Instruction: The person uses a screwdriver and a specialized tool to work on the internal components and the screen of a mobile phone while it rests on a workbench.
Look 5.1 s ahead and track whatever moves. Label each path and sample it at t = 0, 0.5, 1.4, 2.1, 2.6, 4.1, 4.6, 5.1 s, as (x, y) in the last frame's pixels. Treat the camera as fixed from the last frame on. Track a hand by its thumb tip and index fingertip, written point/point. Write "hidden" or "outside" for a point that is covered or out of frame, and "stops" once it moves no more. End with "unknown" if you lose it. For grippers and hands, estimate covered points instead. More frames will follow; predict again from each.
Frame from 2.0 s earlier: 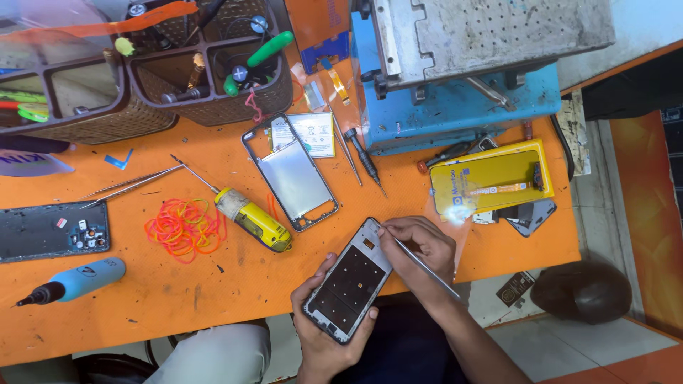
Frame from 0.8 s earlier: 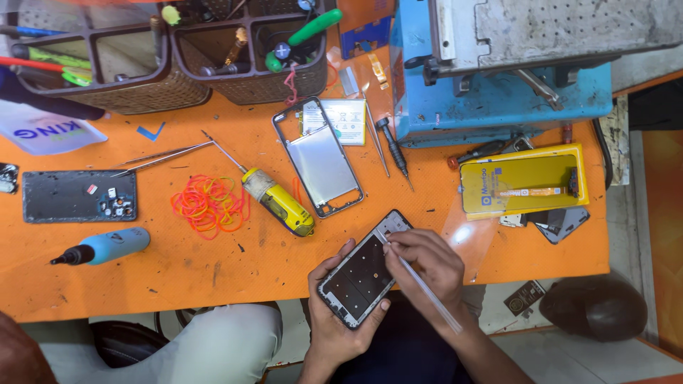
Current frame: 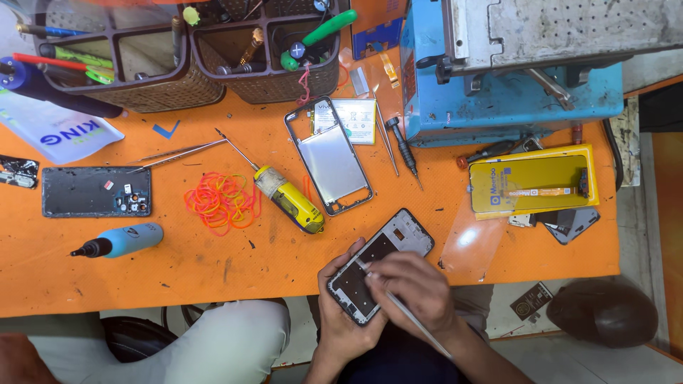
long metal tweezers: (409, 315) (411, 310) (412, 307) (408, 317) (419, 295) (413, 312) (427, 300) (451, 266)
right hand: (370, 281)/(382, 279) (371, 286)/(381, 284) (375, 280)/(388, 282) (374, 285)/(383, 283) (383, 271)/(390, 273) (381, 276)/(389, 278) (396, 258)/(402, 261) (421, 232)/(428, 229)

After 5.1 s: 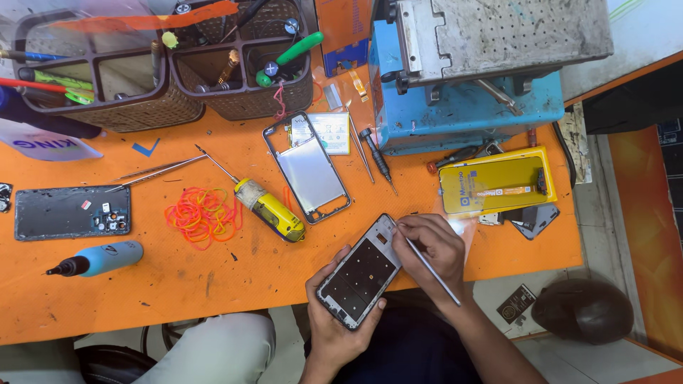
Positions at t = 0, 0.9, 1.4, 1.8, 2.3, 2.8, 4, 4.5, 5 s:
long metal tweezers: (427, 265) (416, 278) (411, 288) (406, 299) (404, 294) (409, 288) (415, 278) (389, 318) (396, 308)
right hand: (397, 234)/(404, 231) (389, 248)/(392, 241) (377, 257)/(380, 250) (376, 261)/(376, 256) (374, 268)/(375, 260) (374, 264)/(376, 259) (383, 253)/(385, 247) (345, 306)/(347, 297) (351, 305)/(349, 299)

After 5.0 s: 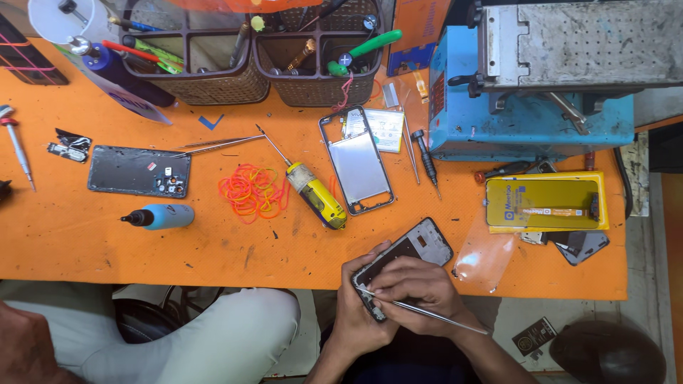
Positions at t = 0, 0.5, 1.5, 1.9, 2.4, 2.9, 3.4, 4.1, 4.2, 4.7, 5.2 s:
black and silver phone chassis: (402, 269) (400, 267) (402, 313) (400, 312) (402, 287) (398, 286) (399, 287) stops
long metal tweezers: (424, 311) (423, 299) (478, 306) (474, 302) (468, 271) (464, 277) (454, 296) (450, 315) (451, 321) (451, 309) (452, 310)
left hand: (399, 299)/(371, 257) (403, 301)/(372, 247) (390, 271)/(436, 286) (389, 269)/(434, 286) (394, 244)/(436, 266) (392, 240)/(429, 261) (390, 241)/(427, 262) (389, 242)/(425, 262) (389, 242)/(425, 263) (387, 241)/(425, 267) (386, 244)/(428, 272)
right hand: (378, 301)/(378, 294) (386, 288)/(386, 276) (439, 274)/(444, 270) (432, 268)/(438, 265) (428, 245)/(430, 237) (420, 256)/(421, 250) (411, 277)/(413, 266) (408, 284)/(408, 277) (407, 285)/(408, 277) (406, 284)/(406, 275) (405, 291)/(406, 278)

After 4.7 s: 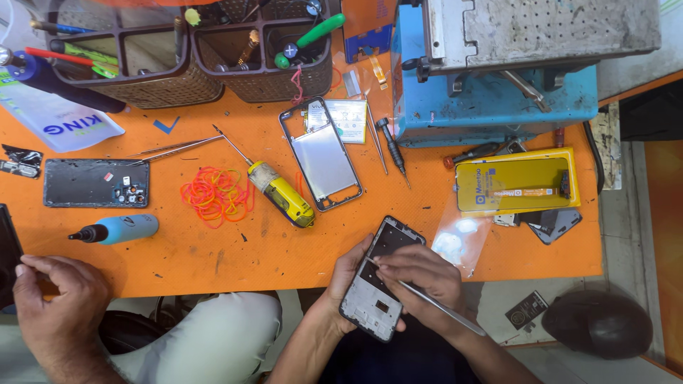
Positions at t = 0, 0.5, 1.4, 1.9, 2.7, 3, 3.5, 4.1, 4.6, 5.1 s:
long metal tweezers: (428, 299) (429, 299) (427, 296) (428, 298) (430, 297) (426, 303) (430, 311) (427, 333) (429, 331) (433, 312)
left hand: (365, 234)/(405, 258) (365, 237)/(407, 262) (365, 235)/(407, 261) (364, 236)/(407, 262) (364, 235)/(405, 260) (362, 235)/(403, 259) (364, 236)/(403, 261) (372, 237)/(403, 251) stops
right hand: (383, 277)/(382, 267) (383, 283)/(382, 271) (381, 278)/(383, 268) (380, 281)/(382, 271) (381, 277)/(384, 266) (379, 283)/(378, 272) (380, 287)/(377, 276) (368, 307)/(368, 296) (374, 330)/(371, 321) (386, 285)/(386, 271)

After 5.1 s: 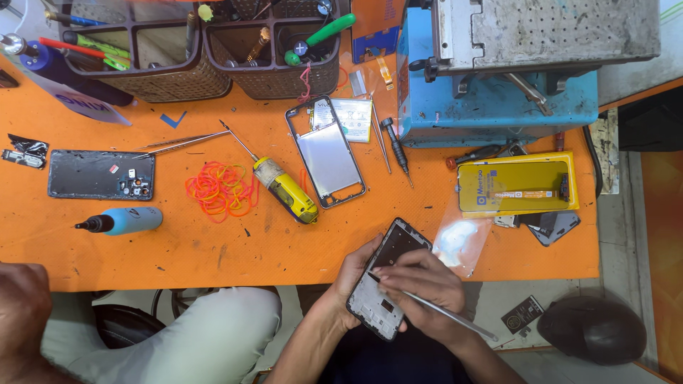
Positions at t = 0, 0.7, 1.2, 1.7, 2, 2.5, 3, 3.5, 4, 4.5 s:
black and silver phone chassis: (390, 278) (389, 281) (388, 284) (302, 290) (280, 297) (284, 263) (277, 262) (281, 261) (281, 258) (289, 253)
long metal tweezers: (433, 306) (438, 294) (443, 275) (375, 230) stops
yellow rotary tool with metal shaft: (285, 189) (285, 189) (285, 189) (285, 189) (267, 182) (398, 282) (393, 340) (387, 345) stops
left hand: (376, 234)/(411, 258) (375, 237)/(413, 264) (373, 240)/(413, 267) (260, 267)/(319, 247) (227, 283)/(289, 250) (223, 256)/(296, 208) (213, 304)/(276, 205) (235, 315)/(276, 207) (244, 313)/(272, 211) (256, 306)/(282, 224)
right hand: (386, 283)/(387, 269) (387, 276)/(390, 262) (411, 268)/(409, 261) (360, 226)/(372, 208) (262, 198)/(271, 163) (392, 295)/(392, 244) (400, 334)/(385, 307) (378, 358)/(377, 311) (377, 358)/(371, 312) (376, 361)/(371, 313)

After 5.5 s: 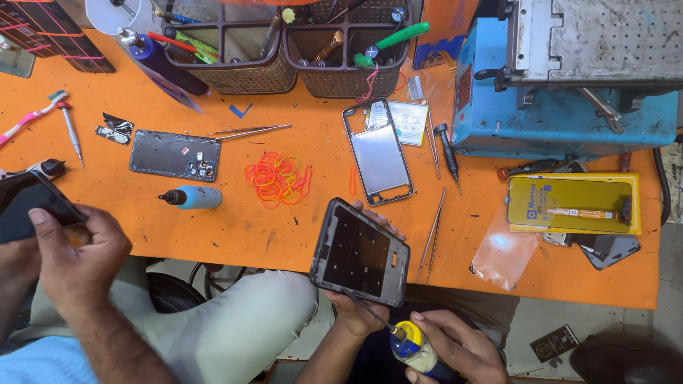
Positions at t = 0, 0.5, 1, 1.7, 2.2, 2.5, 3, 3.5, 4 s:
black and silver phone chassis: (360, 255) (372, 259) (384, 261) (364, 246) (350, 234) (351, 233) (389, 260) (396, 283) (398, 282)
yellow rotary tool with metal shaft: (419, 353) (435, 346) (438, 334) (439, 359) (454, 355) (446, 358) (451, 313) (472, 305) (475, 307)
left hand: (326, 300)/(357, 212) (324, 282)/(380, 209) (334, 262)/(399, 212) (306, 239)/(379, 196) (296, 225)/(364, 181) (292, 227)/(364, 181) (345, 230)/(405, 215) (365, 241)/(423, 251) (368, 239)/(426, 249)
right hand: (409, 370)/(411, 318) (430, 356)/(429, 313) (434, 347)/(435, 301) (436, 371)/(431, 326) (447, 371)/(437, 326) (441, 372)/(431, 327) (444, 325)/(444, 279) (463, 318)/(462, 274) (465, 324)/(464, 280)

